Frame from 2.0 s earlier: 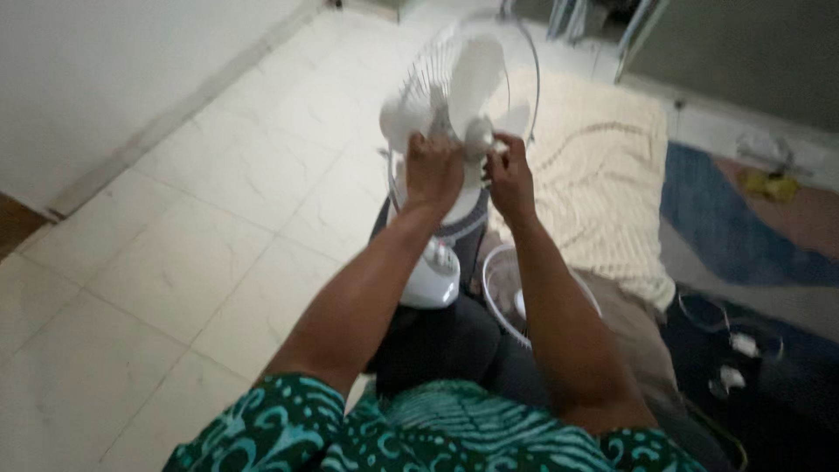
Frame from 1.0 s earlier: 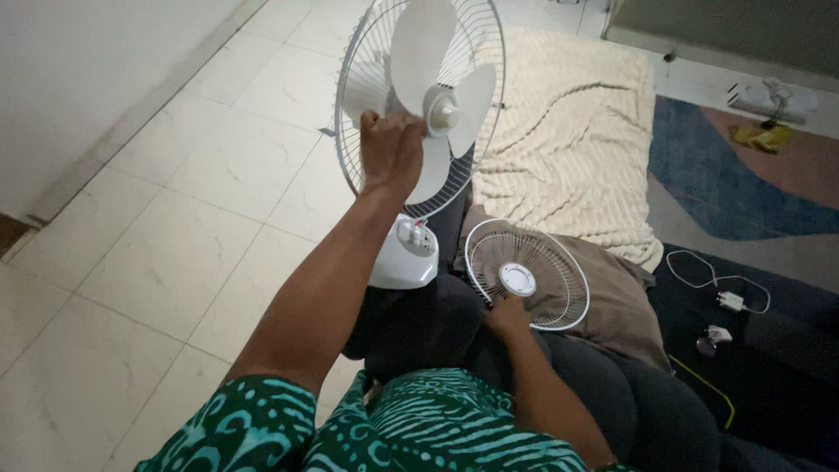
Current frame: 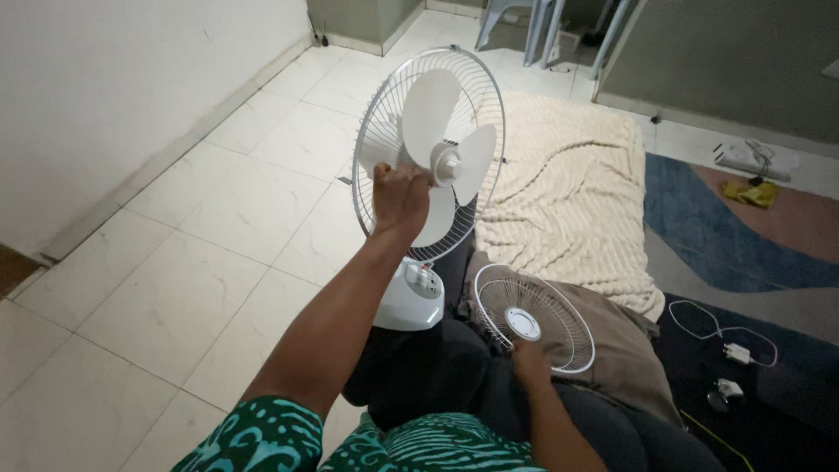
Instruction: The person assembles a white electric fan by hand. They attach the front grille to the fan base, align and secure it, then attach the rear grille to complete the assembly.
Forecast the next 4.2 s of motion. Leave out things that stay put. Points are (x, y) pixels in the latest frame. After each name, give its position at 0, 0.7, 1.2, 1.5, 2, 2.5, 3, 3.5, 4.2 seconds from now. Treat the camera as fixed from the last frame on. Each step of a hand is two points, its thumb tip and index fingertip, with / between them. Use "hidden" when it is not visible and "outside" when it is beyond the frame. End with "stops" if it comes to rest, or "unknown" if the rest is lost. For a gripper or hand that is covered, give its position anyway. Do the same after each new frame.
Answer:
white electric table fan: (426, 187) (416, 191) (406, 190) (404, 190) (401, 189) (399, 191) (401, 189) (405, 194) (409, 193)
round wire front fan grille: (530, 321) (526, 302) (612, 228) (621, 190) (526, 173) (452, 177) (450, 183) stops
left hand: (422, 180)/(428, 188) (416, 181)/(407, 177) (403, 179)/(399, 176) (399, 180)/(393, 179) (394, 181)/(393, 182) (397, 185)/(398, 187) (392, 184)/(392, 186) (396, 195)/(399, 190) (398, 192)/(403, 190)
right hand: (512, 346)/(511, 348) (567, 287)/(561, 293) (722, 242)/(699, 248) (753, 248)/(734, 244) (631, 222)/(617, 222) (539, 208)/(531, 210) (526, 212)/(514, 210) (518, 193)/(511, 198) (513, 190)/(508, 196)

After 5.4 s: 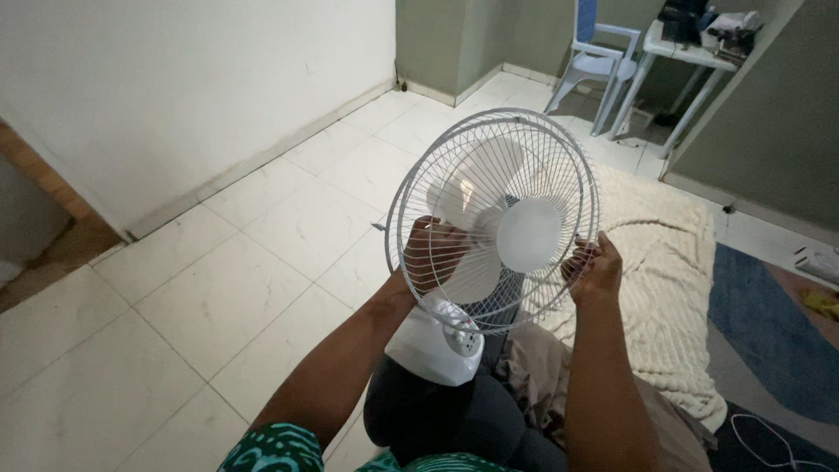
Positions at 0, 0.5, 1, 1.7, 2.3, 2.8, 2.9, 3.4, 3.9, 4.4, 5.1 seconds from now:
white electric table fan: (469, 248) (471, 248) (475, 251) (477, 268) (486, 259) (490, 255) (490, 253) (485, 253) (491, 254) (501, 261) (505, 258)
round wire front fan grille: (516, 228) (526, 243) (529, 242) (537, 268) (539, 243) (536, 250) (537, 248) (534, 249) (549, 246) (577, 230) (609, 405)
left hand: (467, 244)/(467, 244) (464, 242)/(461, 238) (454, 228)/(466, 227) (457, 214)/(452, 168) (475, 170)/(461, 146) (467, 167)/(471, 145) (466, 170)/(473, 147) (502, 173)/(462, 146) (488, 191)/(477, 145) (520, 195)/(487, 152) (508, 183)/(493, 154)
right hand: (605, 234)/(582, 243) (604, 253)/(572, 260) (604, 240)/(570, 236) (605, 252)/(570, 245) (612, 254)/(573, 256) (598, 282)/(556, 284) (599, 284)/(554, 287) (593, 285)/(551, 293) (608, 279)/(575, 284) (659, 194)/(644, 202) (516, 199)/(544, 169)

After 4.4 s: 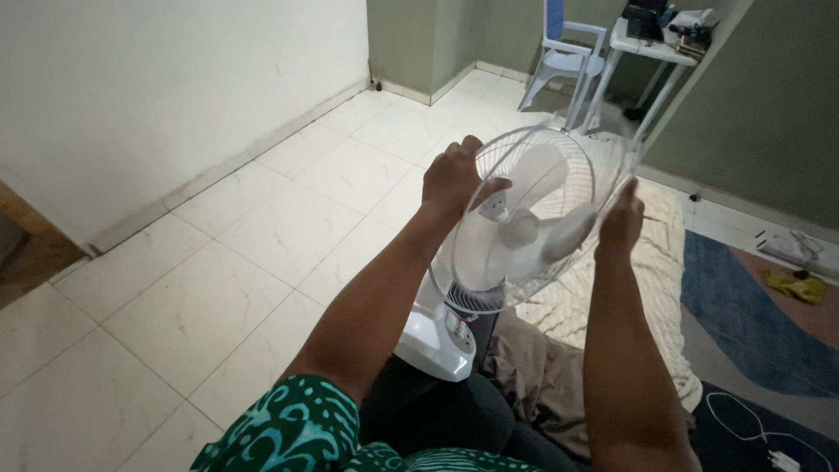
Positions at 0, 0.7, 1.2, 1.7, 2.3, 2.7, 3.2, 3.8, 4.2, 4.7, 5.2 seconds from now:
white electric table fan: (493, 253) (496, 251) (499, 245) (503, 248) (492, 248) (492, 247) (488, 252) (486, 252) (483, 251) (480, 249) (474, 246)
round wire front fan grille: (561, 220) (603, 385) (603, 385) (603, 385) (603, 385) (603, 376) (605, 379) (598, 367) (639, 331) (703, 296) (565, 247)
left hand: (509, 187)/(475, 147) (496, 176)/(480, 149) (489, 176)/(470, 144) (490, 176)/(479, 145) (463, 185)/(465, 146) (465, 183)/(460, 141) (458, 188)/(449, 147) (455, 188)/(443, 146) (452, 187)/(437, 148) (448, 185)/(433, 145) (443, 184)/(426, 144)
right hand: (638, 181)/(623, 189) (504, 191)/(530, 162) (475, 286)/(504, 245) (487, 314)/(515, 286) (535, 301)/(551, 292) (574, 397)/(590, 397) (563, 390)/(577, 391) (620, 365)/(631, 369) (750, 382)/(747, 380) (796, 392)/(785, 381) (633, 307)/(625, 305)

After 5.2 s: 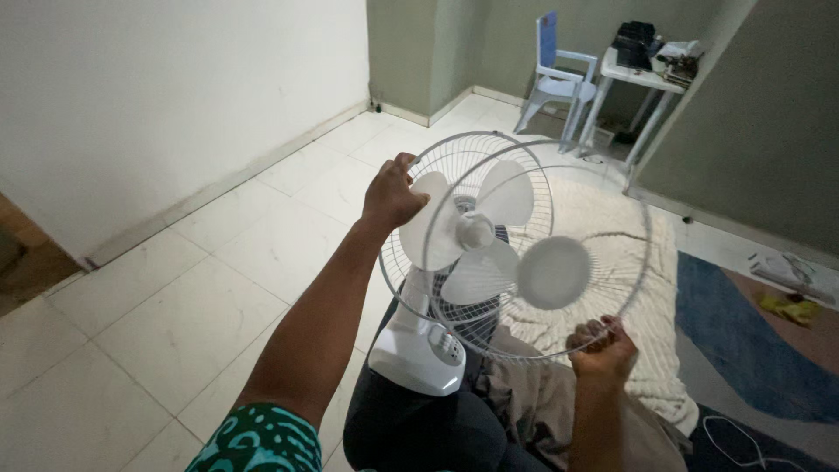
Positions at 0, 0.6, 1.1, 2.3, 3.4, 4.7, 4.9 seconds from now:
round wire front fan grille: (545, 262) (506, 236) (678, 177) (507, 210) (507, 206) (503, 214) (528, 228)
left hand: (427, 199)/(412, 161) (403, 163)/(400, 164) (416, 169)/(406, 164) (407, 166)/(415, 146) (406, 169)/(412, 147) (411, 170)/(418, 150) (407, 153)/(415, 152)
right hand: (614, 324)/(607, 322) (600, 284)/(591, 288) (802, 301)/(797, 302) (509, 303)/(517, 301) (459, 339)/(476, 299) (498, 316)/(493, 307) (528, 315)/(521, 313)

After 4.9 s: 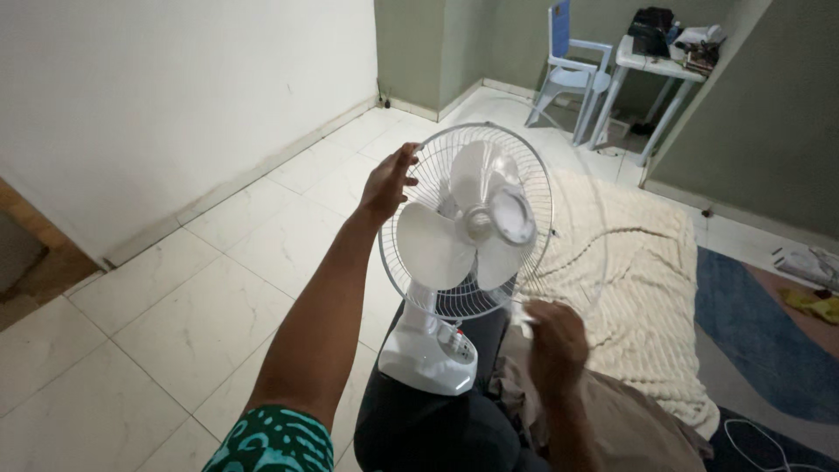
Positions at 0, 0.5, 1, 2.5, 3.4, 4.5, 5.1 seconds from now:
round wire front fan grille: (527, 219) (657, 233) (501, 257) (483, 234) (479, 235) (463, 235) (466, 232)
left hand: (407, 147)/(416, 146) (409, 144)/(419, 144) (393, 142)/(414, 145) (400, 162)/(409, 154) (397, 165)/(405, 155) (367, 168)/(379, 159) (417, 207)/(382, 159)
right hand: (532, 308)/(525, 306) (788, 342)/(765, 318) (566, 296)/(557, 297) (567, 263)/(560, 261) (554, 260)/(542, 254) (557, 244)/(528, 238) (557, 244)/(532, 238)

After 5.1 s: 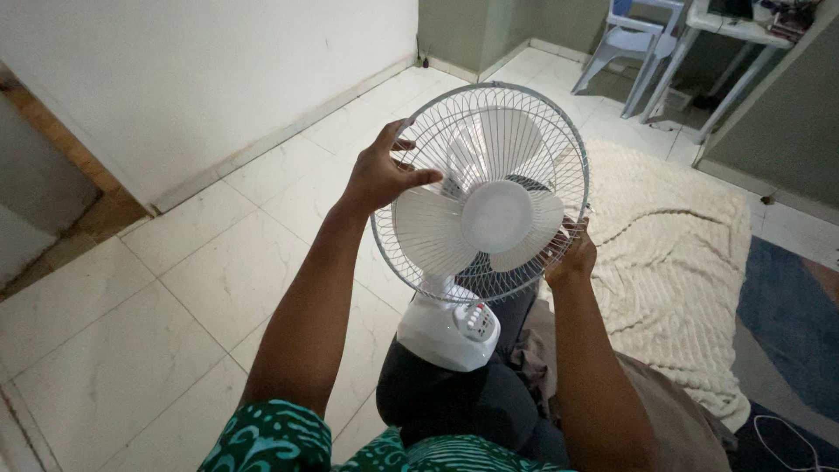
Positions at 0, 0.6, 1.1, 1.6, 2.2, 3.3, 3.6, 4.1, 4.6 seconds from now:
round wire front fan grille: (489, 206) (489, 205) (489, 205) (491, 205) (484, 206) (473, 214) (474, 216) (489, 220) (496, 217)
left hand: (436, 176)/(405, 122) (440, 173)/(406, 120) (438, 172)/(406, 122) (442, 173)/(409, 121) (428, 165)/(407, 116) (409, 173)/(399, 128) (407, 175)/(396, 132) (356, 193)/(352, 193) (421, 255)/(405, 218)
right hand: (588, 226)/(562, 218) (585, 222)/(560, 214) (588, 222)/(559, 212) (584, 222)/(562, 216) (592, 233)/(563, 224) (588, 248)/(569, 232) (557, 250)/(571, 232) (568, 261)/(578, 247) (576, 263)/(585, 252)

